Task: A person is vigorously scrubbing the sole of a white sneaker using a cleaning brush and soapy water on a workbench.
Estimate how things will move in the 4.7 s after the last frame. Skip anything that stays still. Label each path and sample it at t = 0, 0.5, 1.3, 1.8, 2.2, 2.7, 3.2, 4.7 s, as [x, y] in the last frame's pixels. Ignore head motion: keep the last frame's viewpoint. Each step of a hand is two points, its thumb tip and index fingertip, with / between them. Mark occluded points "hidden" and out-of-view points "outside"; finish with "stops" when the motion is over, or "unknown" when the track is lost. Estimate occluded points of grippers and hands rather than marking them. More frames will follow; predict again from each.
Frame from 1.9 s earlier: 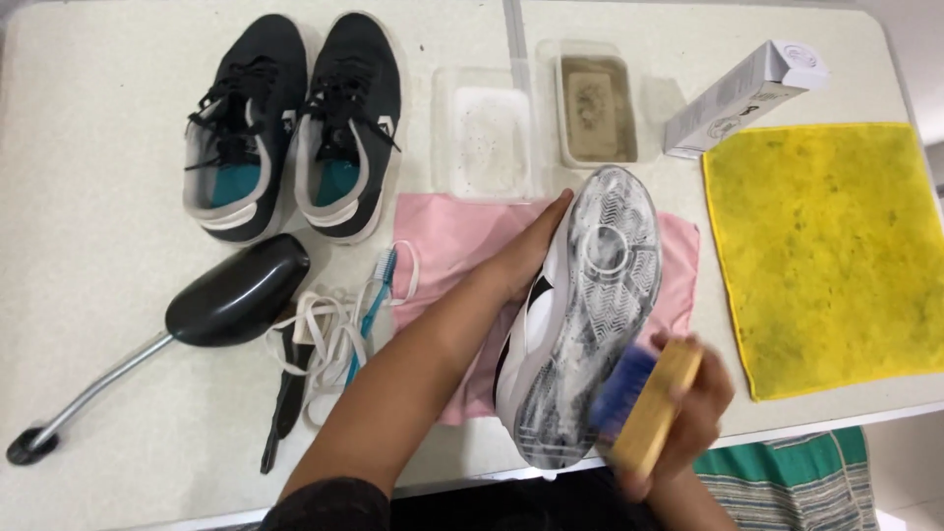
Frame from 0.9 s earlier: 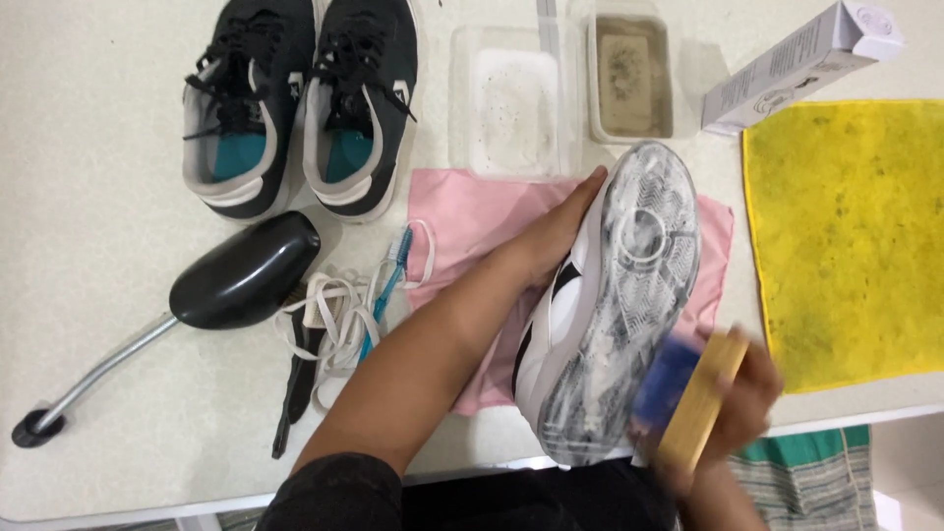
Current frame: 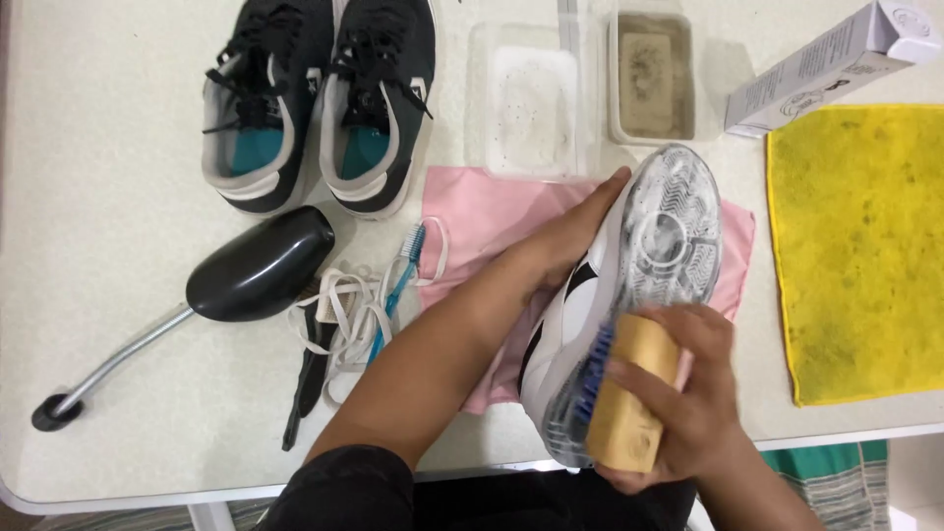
white sneaker with grey sole: [625, 295] [607, 338] [619, 310] [621, 301] [614, 299] [621, 299] [619, 296] [618, 313]
wooden brush with blue bristles: [628, 391] [643, 190] [750, 319] [729, 424] [656, 441] [638, 483] [769, 312] [668, 123]
left hand: [626, 163]/[664, 202] [621, 163]/[657, 211] [626, 163]/[663, 206] [624, 156]/[657, 185] [623, 161]/[655, 184] [623, 161]/[660, 189] [622, 159]/[654, 186] [624, 174]/[655, 209]
right hand: [617, 465]/[630, 361] [596, 246]/[621, 153] [731, 367]/[776, 307] [790, 403]/[775, 384] [668, 443]/[690, 390] [656, 476]/[673, 458] [744, 342]/[797, 290] [622, 171]/[666, 98]

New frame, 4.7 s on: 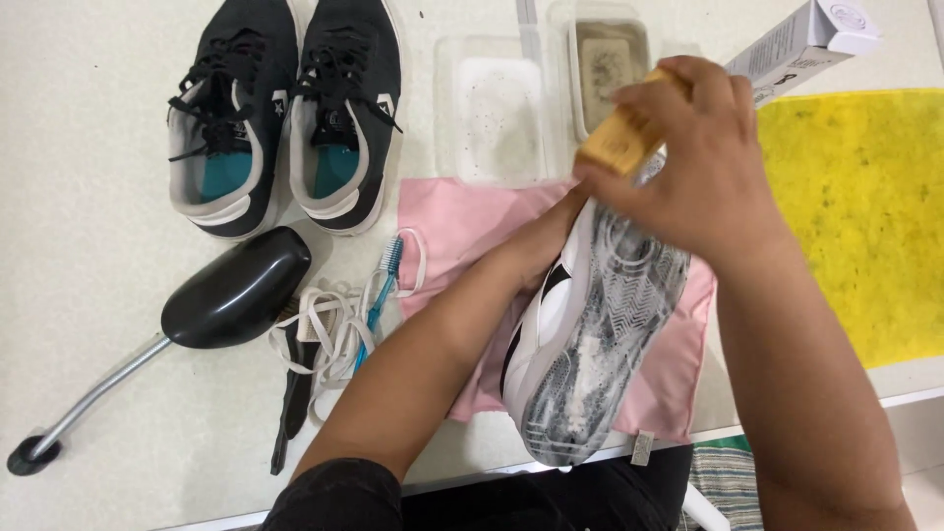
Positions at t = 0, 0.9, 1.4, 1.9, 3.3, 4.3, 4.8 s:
wooden brush with blue bristles: [628, 130] [678, 379] [730, 376] [673, 293] [777, 306] [758, 362] [769, 369]
left hand: [593, 178]/[626, 210] [588, 170]/[611, 186] [594, 170]/[632, 198] [590, 167]/[630, 198] [595, 170]/[630, 211] [593, 170]/[627, 200] [595, 171]/[628, 202]
right hand: [589, 177]/[624, 106] [654, 424]/[706, 359] [824, 393]/[728, 343] [630, 333]/[686, 263] [874, 326]/[772, 264] [846, 388]/[751, 328] [858, 415]/[774, 338]

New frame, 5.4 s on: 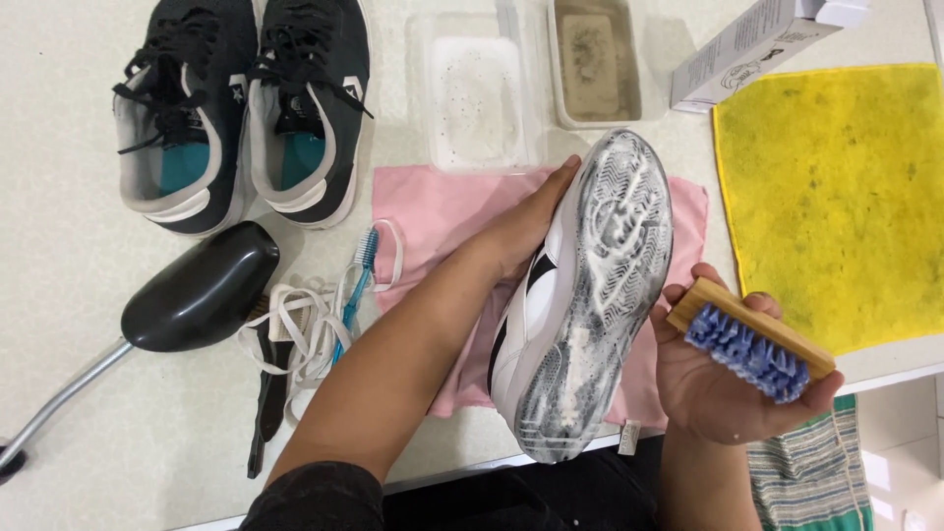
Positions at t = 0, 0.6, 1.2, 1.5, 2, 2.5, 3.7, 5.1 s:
wooden brush with blue bristles: [749, 339] [748, 331] [774, 321] [742, 312] [748, 298] [750, 288] [753, 261] [735, 242]
right hand: [837, 380]/[751, 307] [834, 364]/[741, 299] [860, 357]/[766, 286] [822, 344]/[735, 280] [832, 326]/[747, 266] [836, 313]/[750, 253] [839, 272]/[751, 224] [803, 244]/[725, 210]

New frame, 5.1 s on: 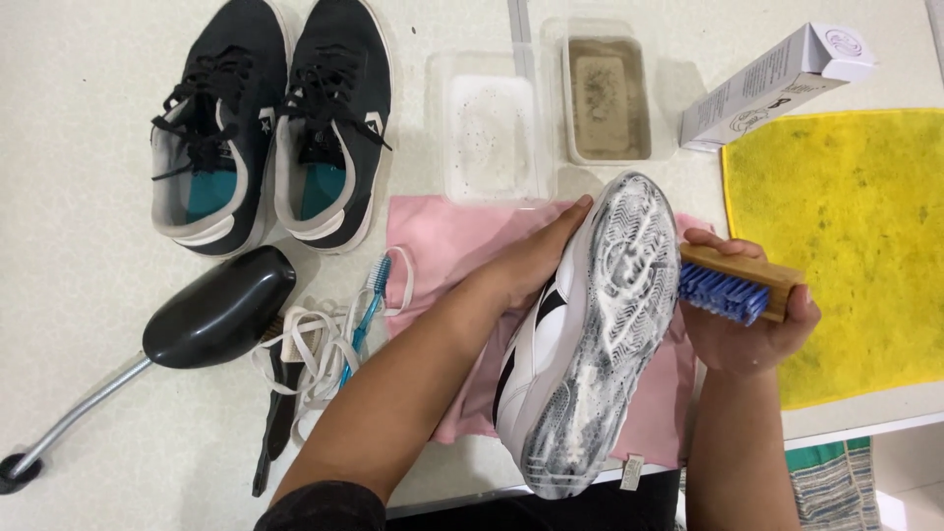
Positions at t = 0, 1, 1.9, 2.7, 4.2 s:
right hand: [804, 289]/[727, 252] [813, 297]/[738, 255] [809, 295]/[735, 253] [807, 295]/[731, 254] [840, 309]/[737, 252]

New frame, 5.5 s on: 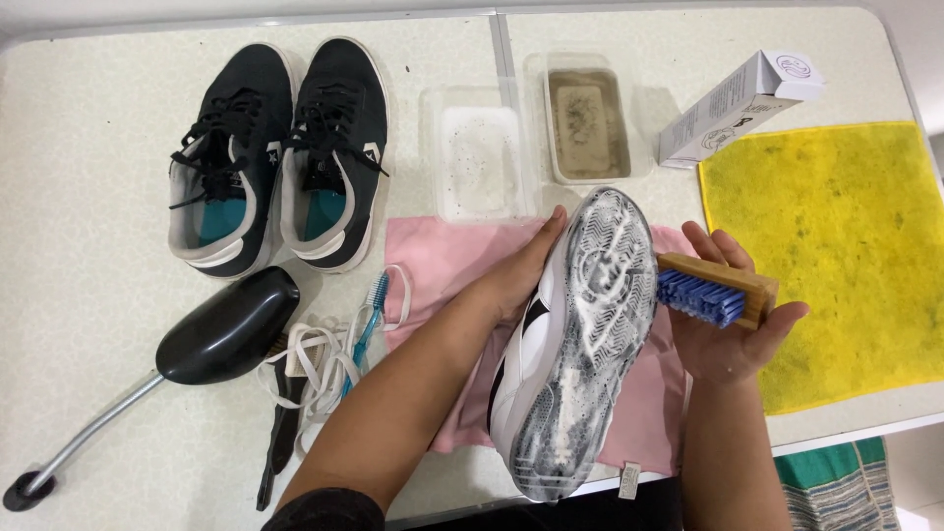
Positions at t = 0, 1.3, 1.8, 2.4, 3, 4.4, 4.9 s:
wooden brush with blue bristles: [712, 291] [627, 205] [618, 203] [594, 386] [633, 345] [614, 448] [622, 399]
left hand: [562, 206]/[593, 229] [574, 202]/[613, 248] [567, 202]/[607, 239] [567, 202]/[611, 239] [562, 201]/[601, 229] [558, 202]/[594, 220] [559, 203]/[593, 224]
right hand: [807, 306]/[716, 237] [591, 240]/[609, 176] [578, 230]/[602, 167] [556, 436]/[575, 359] [573, 388]/[612, 323] [600, 434]/[647, 380] [616, 380]/[655, 340]

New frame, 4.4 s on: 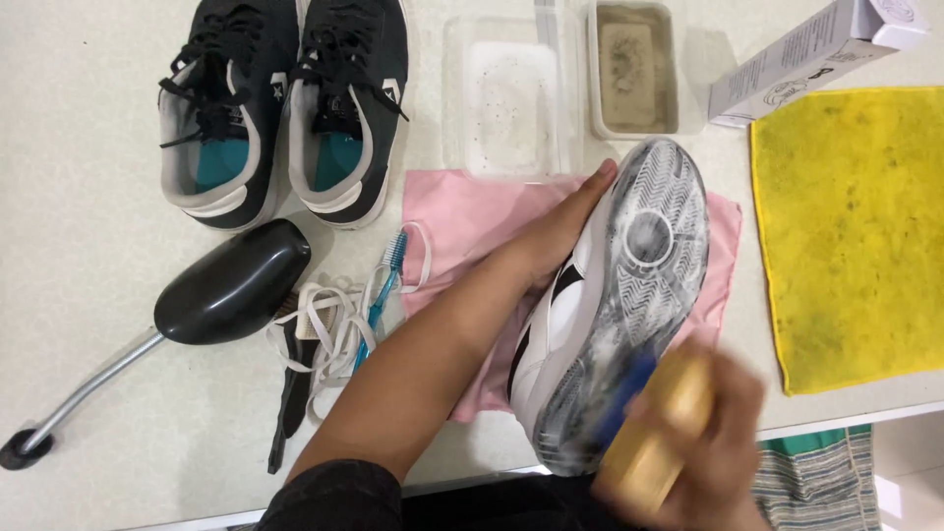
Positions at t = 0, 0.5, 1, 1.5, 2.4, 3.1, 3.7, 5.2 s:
white sneaker with grey sole: [612, 307] [608, 306] [604, 315] [600, 314] [603, 325] [598, 315] [598, 313] [594, 307]
wooden brush with blue bristles: [649, 425] [661, 375] [744, 200] [685, 341] [689, 173] [677, 193] [688, 284] [697, 406]
left hand: [612, 157]/[639, 181] [613, 159]/[638, 185] [616, 158]/[630, 185] [617, 159]/[614, 179] [611, 161]/[627, 216] [618, 153]/[628, 198] [619, 157]/[630, 188] [601, 157]/[645, 189]
right hand: [635, 410]/[688, 357] [657, 356]/[701, 315] [720, 237]/[748, 168] [688, 325]/[740, 276] [618, 223]/[663, 156] [634, 236]/[654, 161] [642, 335]/[682, 246] [715, 408]/[729, 382]

